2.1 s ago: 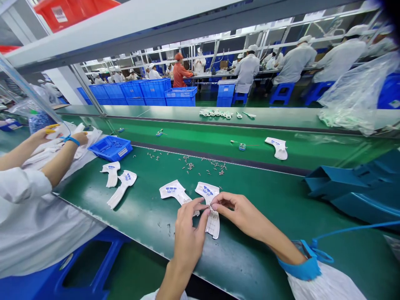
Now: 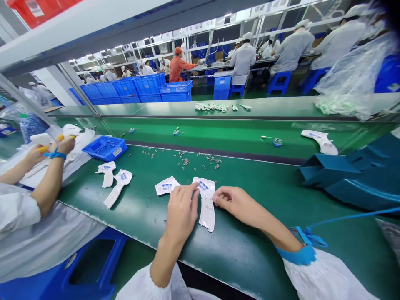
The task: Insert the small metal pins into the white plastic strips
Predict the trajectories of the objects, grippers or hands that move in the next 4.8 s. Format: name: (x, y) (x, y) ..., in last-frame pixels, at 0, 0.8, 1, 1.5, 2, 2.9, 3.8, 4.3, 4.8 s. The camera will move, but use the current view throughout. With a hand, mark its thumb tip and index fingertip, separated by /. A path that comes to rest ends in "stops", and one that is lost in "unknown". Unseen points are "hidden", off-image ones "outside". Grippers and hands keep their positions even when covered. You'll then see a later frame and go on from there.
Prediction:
white plastic handle shell with blue print: (207, 200) (206, 201) (204, 200) (204, 201) (207, 202) (204, 203) (206, 199) (202, 191) (199, 194)
left hand: (196, 193)/(200, 185) (206, 224)/(203, 204) (207, 224)/(202, 203) (207, 224)/(202, 204) (207, 224)/(202, 203) (191, 221)/(188, 207) (212, 222)/(200, 196) (220, 224)/(204, 195) (208, 218)/(194, 195)
right hand: (210, 199)/(213, 204) (210, 205)/(213, 213) (209, 206)/(211, 213) (209, 207)/(212, 212) (210, 206)/(209, 203) (196, 194)/(196, 196) (212, 208)/(211, 212) (211, 206)/(208, 212) (207, 205)/(206, 206)

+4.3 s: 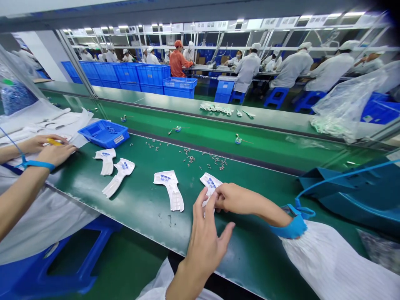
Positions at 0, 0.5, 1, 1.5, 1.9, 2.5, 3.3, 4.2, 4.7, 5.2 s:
white plastic handle shell with blue print: (211, 189) (209, 192) (211, 193) (223, 177) (246, 170) (288, 156) stops
white plastic handle shell with blue print: (171, 186) (171, 186) (171, 186) (171, 186) (171, 186) (172, 184) (215, 199) (215, 198) (208, 200) (207, 201)
left hand: (228, 223)/(217, 193) (219, 216)/(206, 192) (195, 200)/(197, 185) (218, 174)/(213, 162) (259, 123)/(250, 121) (183, 193)/(177, 178) (219, 203)/(215, 193) (222, 217)/(227, 204) (220, 228)/(209, 195) (221, 230)/(207, 195)
right hand: (218, 205)/(214, 210) (214, 203)/(212, 204) (258, 171)/(231, 174) (269, 162)/(230, 165) (279, 125)/(249, 128) (223, 182)/(218, 184) (230, 200)/(226, 196) (226, 206)/(224, 213) (212, 212)/(218, 218) (213, 208)/(213, 208)

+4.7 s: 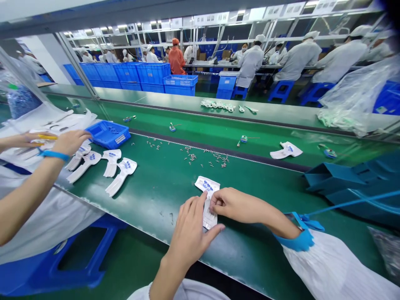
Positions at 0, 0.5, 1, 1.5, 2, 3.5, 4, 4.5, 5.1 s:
right hand: (214, 209)/(219, 216) (215, 206)/(215, 206) (226, 173)/(222, 167) (228, 171)/(226, 169) (238, 178)/(235, 179) (221, 214)/(220, 219) (222, 213)/(222, 219) (222, 213)/(225, 219) (219, 209)/(220, 213)

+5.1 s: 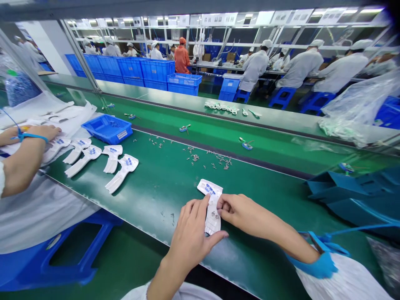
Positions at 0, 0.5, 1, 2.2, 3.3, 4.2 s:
white plastic handle shell with blue print: (213, 203) (213, 202) (213, 203) (228, 191) (226, 193) (217, 191)
left hand: (226, 234)/(212, 195) (226, 231)/(213, 197) (221, 229)/(213, 197) (218, 214)/(212, 189) (220, 213)/(220, 191) (215, 213)/(213, 187)
right hand: (222, 212)/(222, 216) (222, 217)/(220, 223) (225, 225)/(224, 235) (231, 204)/(227, 197) (226, 207)/(227, 214) (218, 198)/(218, 205)

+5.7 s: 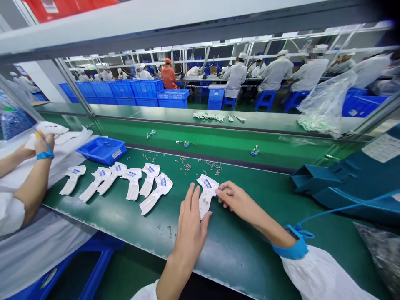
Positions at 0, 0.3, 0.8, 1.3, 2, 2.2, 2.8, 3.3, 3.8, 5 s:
white plastic handle shell with blue print: (207, 193) (223, 149) (276, 142) stops
white plastic handle shell with blue print: (158, 192) (158, 192) (158, 192) (164, 191) (222, 198) (223, 198) (223, 199) (221, 200) (221, 201) (217, 199)
left hand: (207, 210)/(201, 187) (213, 161)/(208, 139) (219, 155)/(217, 149) (161, 212)/(158, 202) (218, 227)/(221, 212) (219, 225)/(222, 211) (225, 197)/(226, 196) (221, 217)/(222, 208) (219, 217)/(221, 210) (228, 227)/(221, 200)
right hand: (215, 190)/(219, 192) (241, 180)/(242, 183) (238, 182)/(231, 179) (228, 178)/(223, 179) (247, 184)/(246, 188) (238, 188)/(239, 192) (232, 195)/(225, 192) (228, 205)/(227, 203) (228, 201)/(225, 201) (223, 209)/(223, 209)

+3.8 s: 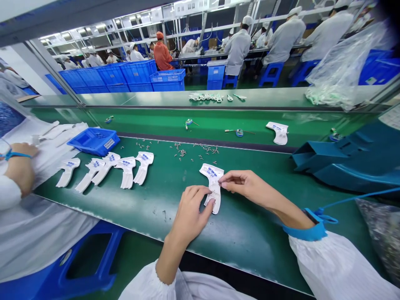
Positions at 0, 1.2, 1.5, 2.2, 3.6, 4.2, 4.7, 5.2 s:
white plastic handle shell with blue print: (214, 185) (211, 184) (212, 183) (209, 181) (210, 183) (210, 182) (210, 165) (215, 123)
left hand: (212, 200)/(214, 194) (221, 209)/(214, 184) (221, 209)/(213, 184) (218, 204)/(211, 183) (219, 208)/(211, 185) (217, 205)/(210, 181) (210, 169)/(215, 146) (216, 131)/(213, 119)
right hand: (221, 185)/(218, 185) (217, 192)/(217, 192) (216, 194)/(217, 188) (219, 184)/(217, 185) (217, 189)/(211, 184) (214, 190)/(214, 184) (241, 164)/(239, 166) (253, 166)/(243, 167)

